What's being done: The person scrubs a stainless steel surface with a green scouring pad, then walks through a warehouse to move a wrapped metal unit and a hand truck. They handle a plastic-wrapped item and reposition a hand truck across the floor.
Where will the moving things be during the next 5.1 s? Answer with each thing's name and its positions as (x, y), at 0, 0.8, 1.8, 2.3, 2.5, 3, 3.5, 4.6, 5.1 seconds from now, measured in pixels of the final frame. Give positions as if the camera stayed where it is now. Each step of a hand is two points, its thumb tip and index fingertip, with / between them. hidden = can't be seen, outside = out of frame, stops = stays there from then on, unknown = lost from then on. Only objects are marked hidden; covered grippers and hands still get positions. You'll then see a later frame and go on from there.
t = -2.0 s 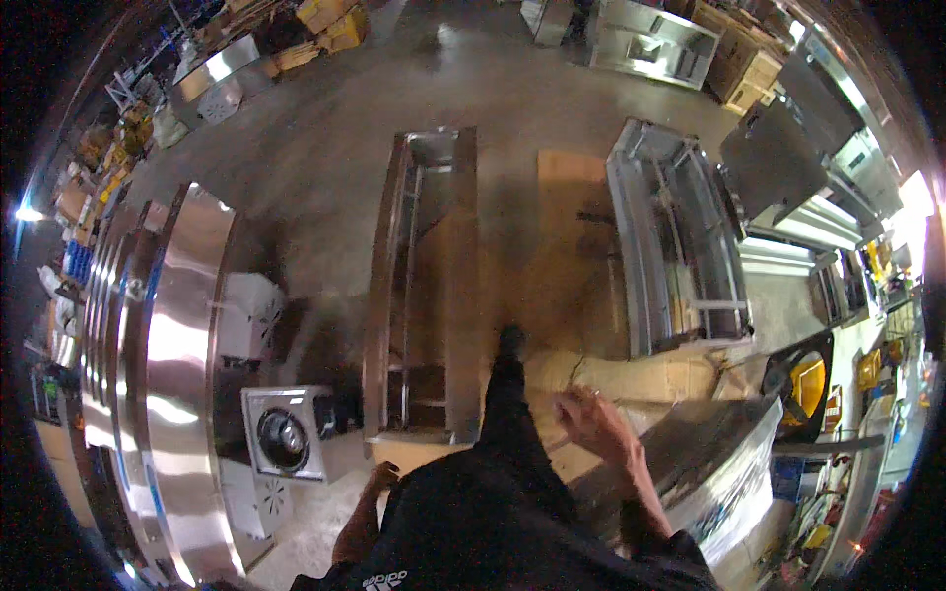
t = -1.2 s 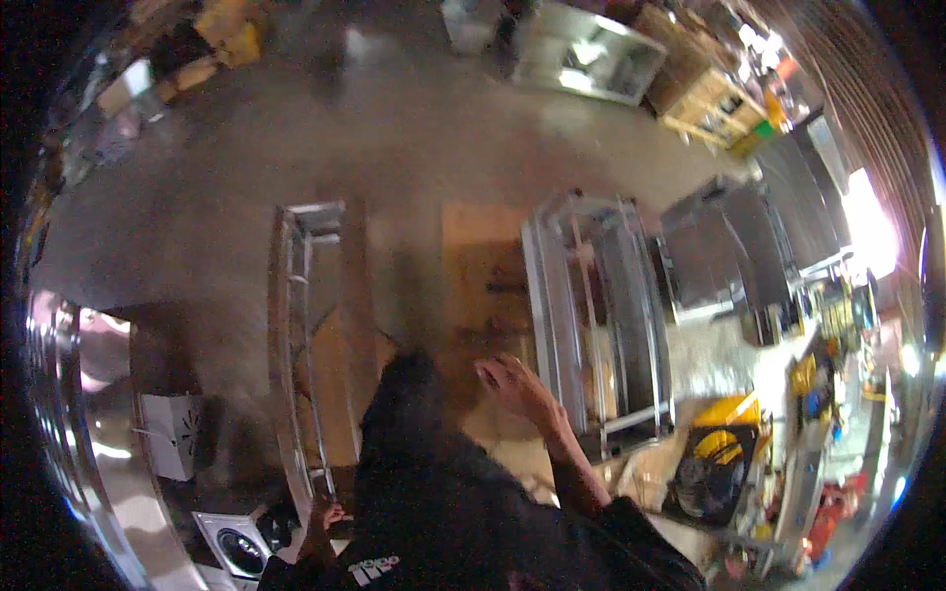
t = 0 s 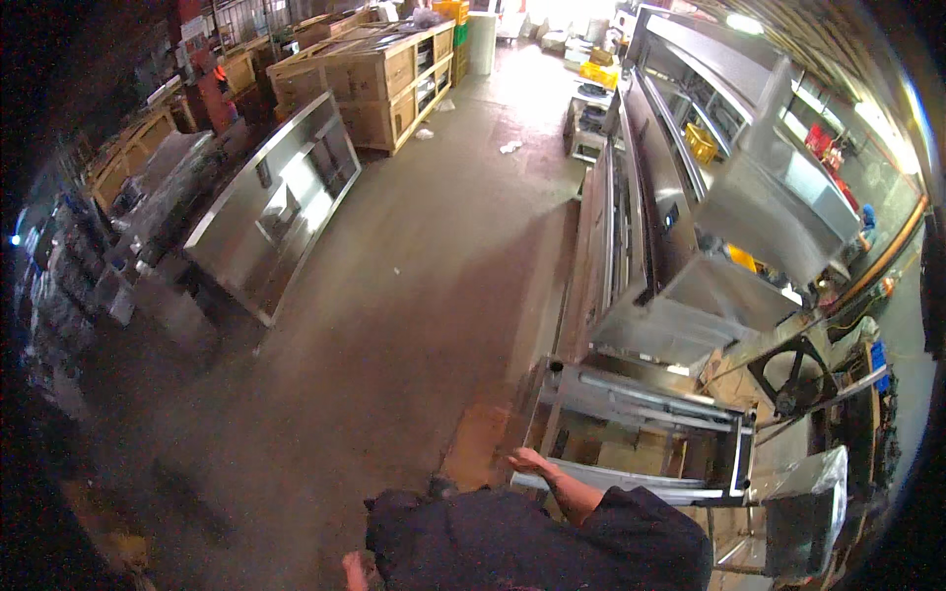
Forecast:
left hand: (365, 549)/(368, 555) (369, 193)/(370, 197) (466, 133)/(465, 137) (478, 132)/(479, 134) (482, 132)/(485, 132) (510, 78)/(509, 80) (501, 87)/(502, 88) (511, 69)/(510, 70) (515, 46)/(515, 48)
right hand: (505, 463)/(507, 462) (511, 344)/(505, 350) (540, 190)/(540, 196) (554, 153)/(557, 154) (547, 115)/(546, 119) (552, 113)/(551, 115) (549, 88)/(549, 90) (544, 67)/(544, 69) (543, 65)/(543, 67)

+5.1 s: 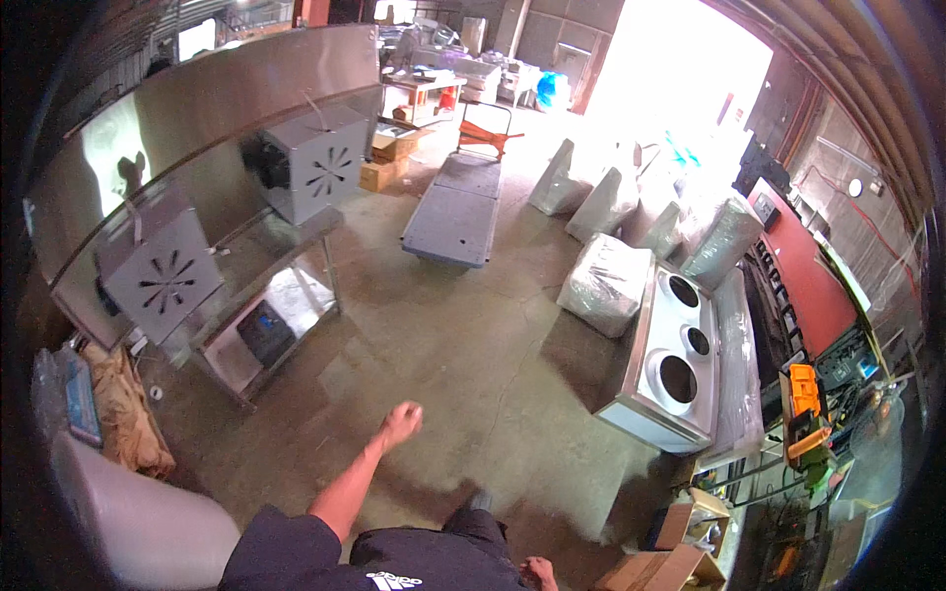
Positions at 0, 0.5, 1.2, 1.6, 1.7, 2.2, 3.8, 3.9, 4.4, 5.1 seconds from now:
left hand: (422, 415)/(423, 417) (415, 418)/(412, 420) (519, 172)/(518, 177) (496, 222)/(496, 225) (500, 219)/(501, 222) (511, 122)/(511, 126) (501, 122)/(499, 126) (501, 121)/(499, 125) (505, 126)/(505, 130) (501, 133)/(499, 136)
right hand: (527, 557)/(525, 559) (576, 388)/(576, 396) (577, 286)/(576, 290) (578, 206)/(580, 211) (576, 187)/(575, 191) (551, 156)/(550, 159) (477, 103)/(474, 103) (475, 105)/(472, 105) (468, 111)/(466, 117) (461, 116)/(459, 123)

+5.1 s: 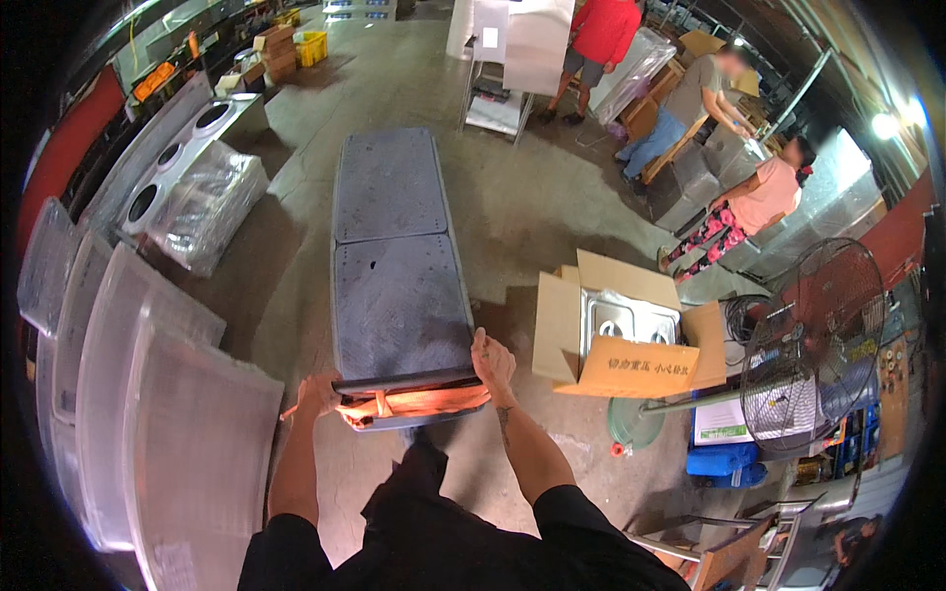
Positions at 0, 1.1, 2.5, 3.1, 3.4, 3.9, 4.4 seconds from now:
blue-gray platform hand truck with orange strap: (392, 241) (391, 134) (409, 63) (413, 46) (419, 42) (426, 31) (435, 24)
left hand: (335, 396)/(339, 383) (343, 172)/(347, 166) (372, 54)/(375, 52) (385, 34)/(386, 32) (391, 29)/(391, 28) (391, 18)/(392, 16) (398, 10)/(399, 9)
right hand: (482, 330)/(479, 345) (446, 135)/(449, 148) (435, 46)/(437, 51) (439, 23)/(438, 32) (440, 23)/(442, 28) (432, 15)/(434, 16) (436, 5)/(435, 7)

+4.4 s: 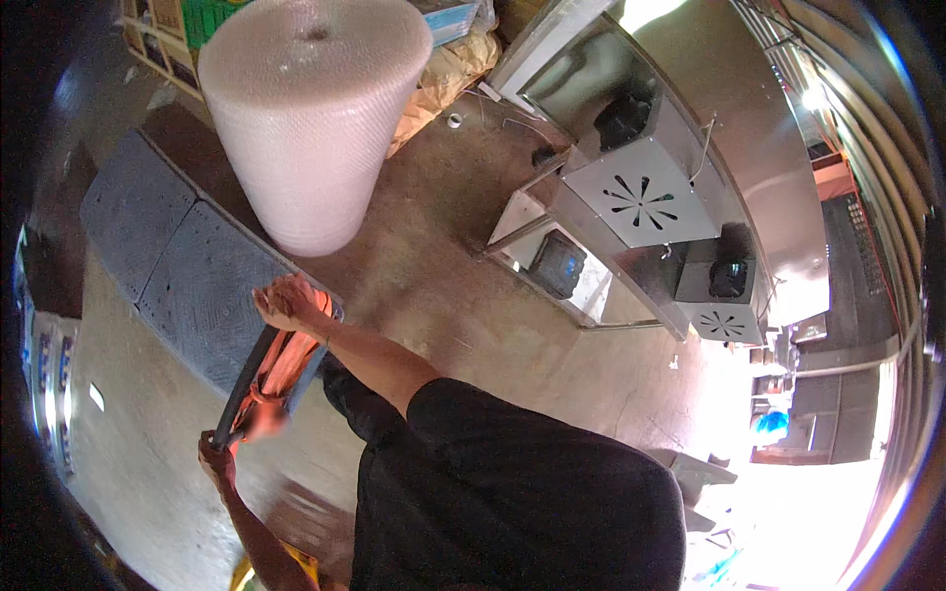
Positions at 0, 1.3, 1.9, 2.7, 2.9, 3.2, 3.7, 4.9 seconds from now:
blue-gray platform hand truck with orange strap: (168, 254) (86, 145) (63, 127) hidden hidden hidden hidden hidden
left hand: (221, 439)/(215, 433) (93, 304)/(90, 306) (70, 214)/(69, 213) unknown
right hand: (261, 294)/(279, 305) (127, 194)/(135, 193) (108, 110)/(119, 115) unknown

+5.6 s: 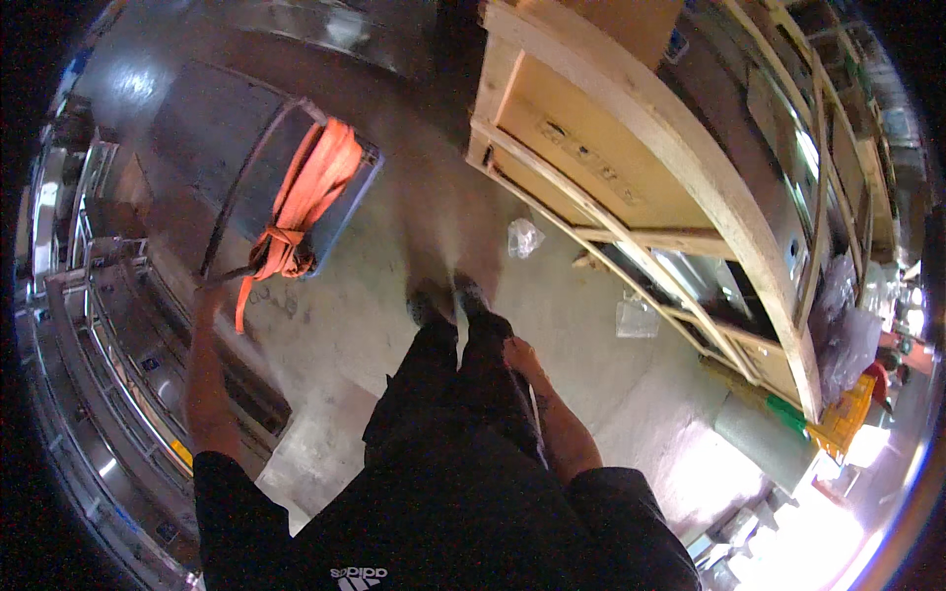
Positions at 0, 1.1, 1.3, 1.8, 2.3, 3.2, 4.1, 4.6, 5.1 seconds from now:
blue-gray platform hand truck with orange strap: (244, 151) (143, 146) (128, 131) (121, 91) (103, 85) (92, 65) hidden hidden hidden
left hand: (216, 277)/(192, 260) (220, 241)/(203, 228) (194, 229)/(175, 219) (146, 176)/(131, 170) (121, 145)/(112, 139) (102, 88)/(93, 96) (91, 78)/(87, 84) (97, 91)/(97, 95) unknown
right hand: (504, 341)/(502, 346) (234, 133)/(221, 118) (204, 129)/(189, 110) (161, 92)/(150, 81) (133, 72)/(128, 66) (117, 43)/(113, 42) unknown

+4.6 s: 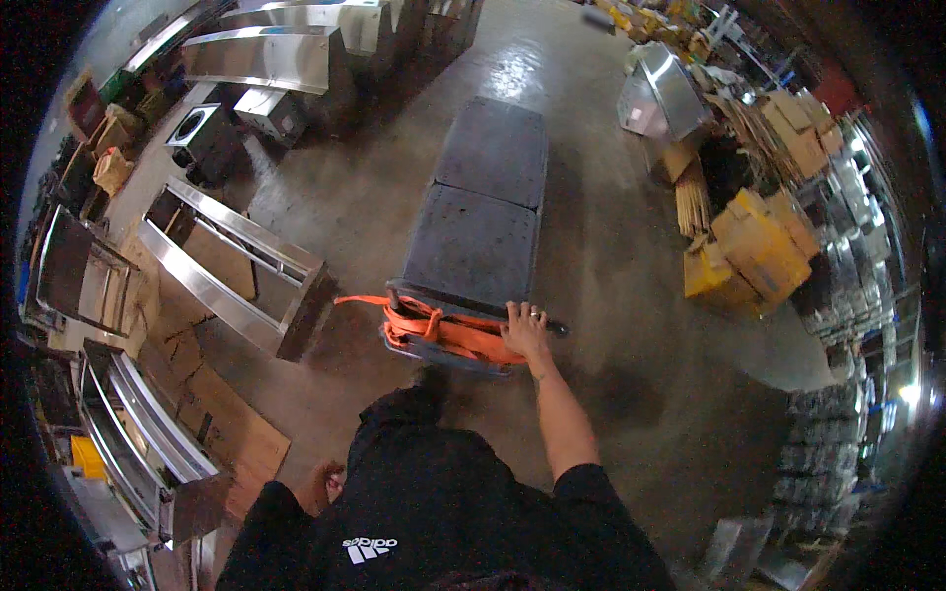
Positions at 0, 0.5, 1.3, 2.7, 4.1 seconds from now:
blue-gray platform hand truck with orange strap: (485, 199) (487, 141) (493, 105) (487, 169) (470, 83)
left hand: (340, 464)/(334, 463) (410, 259)/(402, 260) (381, 241)/(376, 247) (503, 338)/(502, 345) (362, 307)/(366, 310)
right hand: (503, 322)/(511, 299) (515, 234)/(520, 223) (517, 180)/(528, 182) (511, 170)/(513, 172) (404, 153)/(410, 157)

